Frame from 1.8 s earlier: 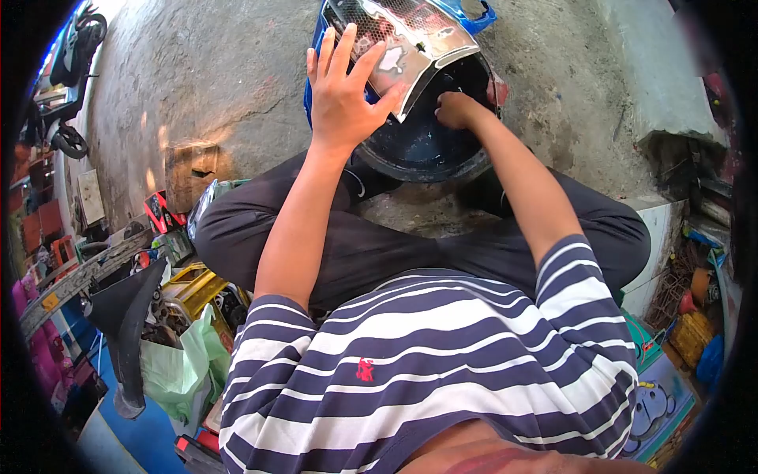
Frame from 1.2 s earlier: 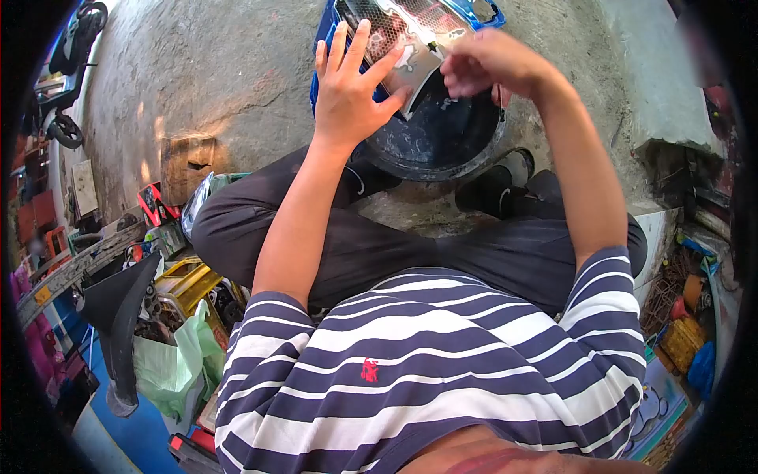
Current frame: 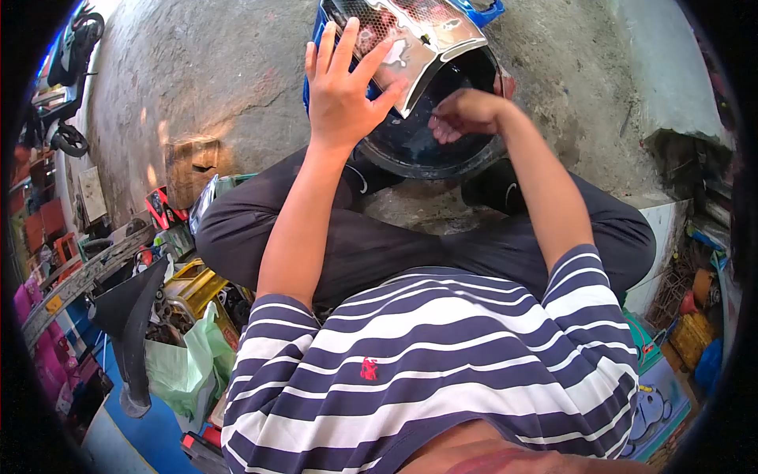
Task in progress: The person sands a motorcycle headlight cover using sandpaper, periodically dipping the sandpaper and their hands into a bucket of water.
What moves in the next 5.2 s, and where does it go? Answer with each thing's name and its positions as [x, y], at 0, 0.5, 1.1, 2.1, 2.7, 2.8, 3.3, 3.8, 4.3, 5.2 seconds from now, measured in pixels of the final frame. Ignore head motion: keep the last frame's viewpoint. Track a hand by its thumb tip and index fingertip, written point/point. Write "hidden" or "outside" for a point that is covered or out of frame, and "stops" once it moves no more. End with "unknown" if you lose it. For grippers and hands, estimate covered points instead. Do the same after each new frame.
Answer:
blue and chrome motorcycle headlight cover: [393, 36] [395, 35] [404, 27] [402, 25] [398, 30] [398, 32] [396, 32] [401, 30] [404, 29] [409, 26]
right hand: [433, 111]/[431, 126] [477, 32]/[466, 34] [422, 110]/[432, 73] [471, 51]/[455, 63] [451, 100]/[449, 97] [446, 116]/[447, 111] [453, 75]/[441, 89] [468, 73]/[467, 66] [427, 109]/[423, 123] [438, 99]/[444, 105]

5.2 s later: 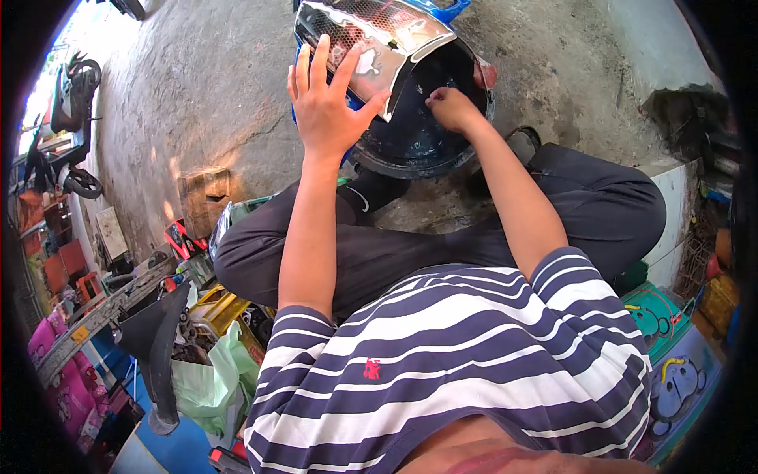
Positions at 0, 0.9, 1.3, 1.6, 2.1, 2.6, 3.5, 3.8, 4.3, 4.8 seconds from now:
blue and chrome motorcycle headlight cover: [374, 36] [370, 42] [375, 44] [377, 30] [395, 33] [383, 25] [387, 19] [388, 17] [396, 18] [394, 9]
small piece of sandpaper: [486, 75] [486, 75] [486, 75] [486, 75] [486, 75] [486, 75] [486, 75] [486, 75] [483, 78] [508, 24]
left hand: [383, 92]/[361, 46] [385, 93]/[367, 48] [381, 93]/[367, 39] [378, 87]/[377, 29] [395, 86]/[409, 27] [390, 82]/[409, 17] unknown
right hand: [424, 100]/[432, 105] [435, 36]/[423, 39] [433, 87]/[431, 90] [431, 131]/[433, 123] [438, 95]/[443, 100] [455, 28]/[460, 28] [436, 120]/[437, 132] [428, 18]/[426, 27] [491, 59]/[472, 45] [505, 32]/[496, 22]

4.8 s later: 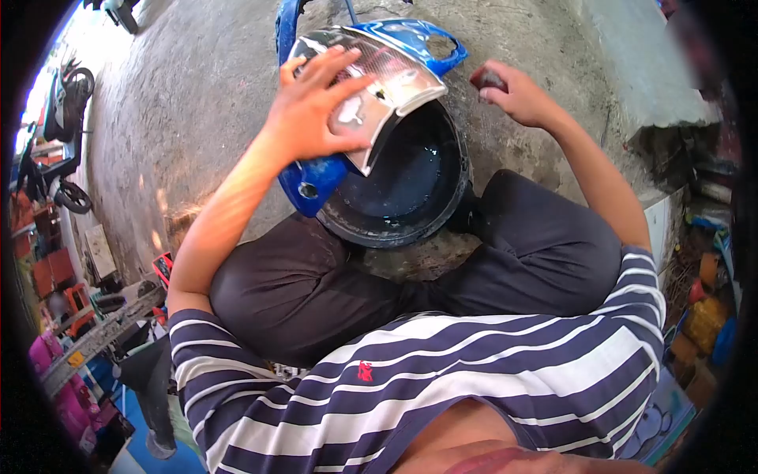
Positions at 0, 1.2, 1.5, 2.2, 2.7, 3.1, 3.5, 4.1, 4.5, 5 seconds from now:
blue and chrome motorcycle headlight cover: [365, 83] [340, 104] [342, 104] [345, 104] [352, 108] [330, 65] [367, 116] [381, 112] [375, 113] [375, 119]
small piece of sandpaper: [490, 81] [387, 100] [392, 117] [400, 103] [446, 56] outside [453, 23] [443, 25] [450, 15] [470, 43]
left hand: [359, 140]/[373, 79] [352, 119]/[345, 64] [346, 106]/[340, 59] [348, 107]/[341, 63] [342, 172]/[337, 93] [333, 146]/[292, 36] [373, 188]/[329, 105] [380, 175]/[380, 95] [363, 133]/[346, 75] [361, 135]/[342, 78]
right hand: [484, 97]/[477, 84] [397, 111]/[377, 102] [396, 122]/[378, 110] [412, 111]/[389, 95] [438, 61]/[431, 49] outside [455, 33]/[447, 29] [437, 33]/[436, 20] [441, 21]/[444, 10] [464, 53]/[457, 45]

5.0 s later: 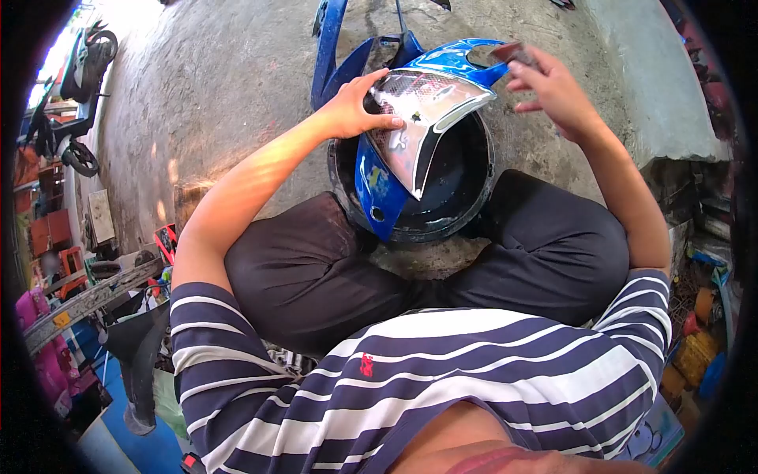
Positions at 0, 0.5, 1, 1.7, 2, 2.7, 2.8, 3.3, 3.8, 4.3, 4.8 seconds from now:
blue and chrome motorcycle headlight cover: [412, 113] [419, 113] [423, 150] [411, 135] [417, 135] [385, 159] [389, 159] [388, 150] [379, 149] [383, 146] [394, 139]
small piece of sandpaper: [513, 55] [494, 45] [415, 44] [461, 58] [464, 70] [434, 80] [433, 82] [430, 96] [422, 91] [430, 105] [424, 96]
left hand: [398, 126]/[384, 69] [403, 127]/[369, 65] [389, 170]/[359, 162] [419, 103]/[398, 50] [418, 83]/[400, 45] [394, 111]/[394, 81] [407, 136]/[404, 84] [400, 149]/[395, 82] [390, 155]/[389, 87] [392, 154]/[391, 86] [393, 151]/[385, 82]
right hand: [510, 63]/[502, 54] [489, 39]/[469, 34] [408, 48]/[396, 47] [458, 69]/[443, 56] [459, 79]/[448, 66] [448, 93]/[436, 83] [448, 100]/[434, 87] [442, 112]/[418, 96] [438, 105]/[411, 89] [442, 113]/[416, 103] [431, 104]/[406, 93]

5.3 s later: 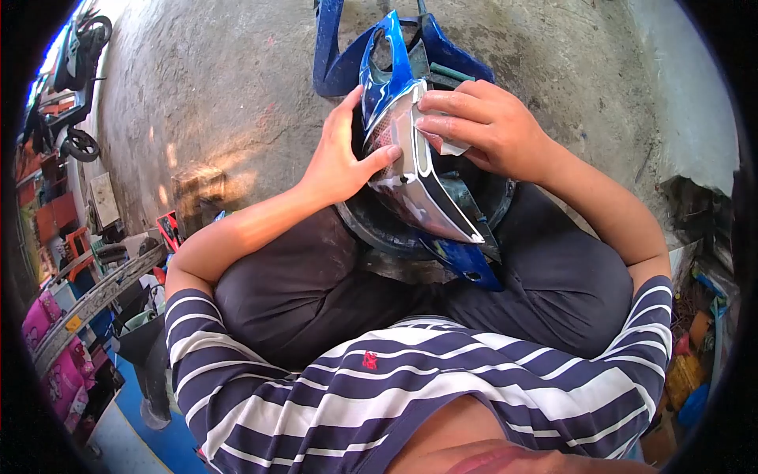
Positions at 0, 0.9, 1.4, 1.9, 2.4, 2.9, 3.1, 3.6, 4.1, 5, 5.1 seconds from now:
blue and chrome motorcycle headlight cover: [405, 166] [381, 173] [385, 168] stops
small piece of sandpaper: [445, 141] [469, 142] [469, 141] [468, 148] [464, 150] [470, 139] [470, 103] [470, 100] [470, 101] [469, 120] [469, 136]
left hand: [396, 153]/[357, 88] [383, 137]/[365, 71] [432, 183]/[428, 90] stops
right hand: [446, 141]/[423, 123] [469, 143]/[448, 124] [473, 145]/[454, 127] [476, 152]/[455, 141] [473, 153]/[453, 141] [479, 140]/[459, 127] [482, 120]/[465, 106] [480, 119]/[463, 102] [480, 124]/[462, 108] [477, 128]/[461, 115] [477, 140]/[459, 128]

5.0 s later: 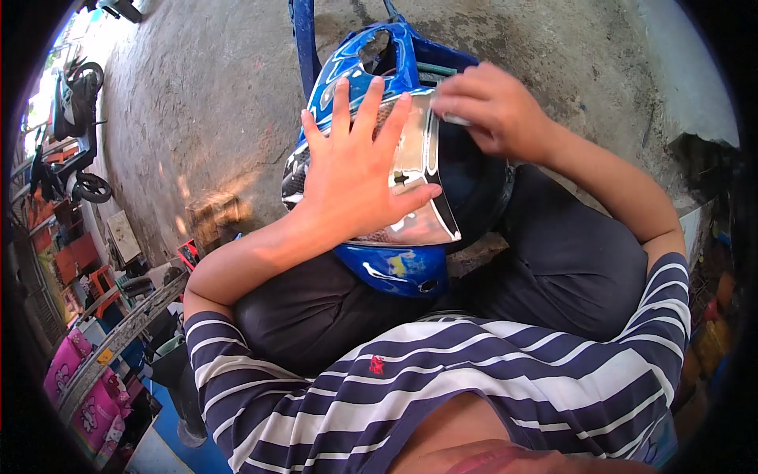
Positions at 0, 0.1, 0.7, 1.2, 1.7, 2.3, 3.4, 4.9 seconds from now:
small piece of sandpaper: [450, 114] [452, 130] [446, 108] [450, 135] [448, 126] [450, 134] [450, 129] [452, 109]

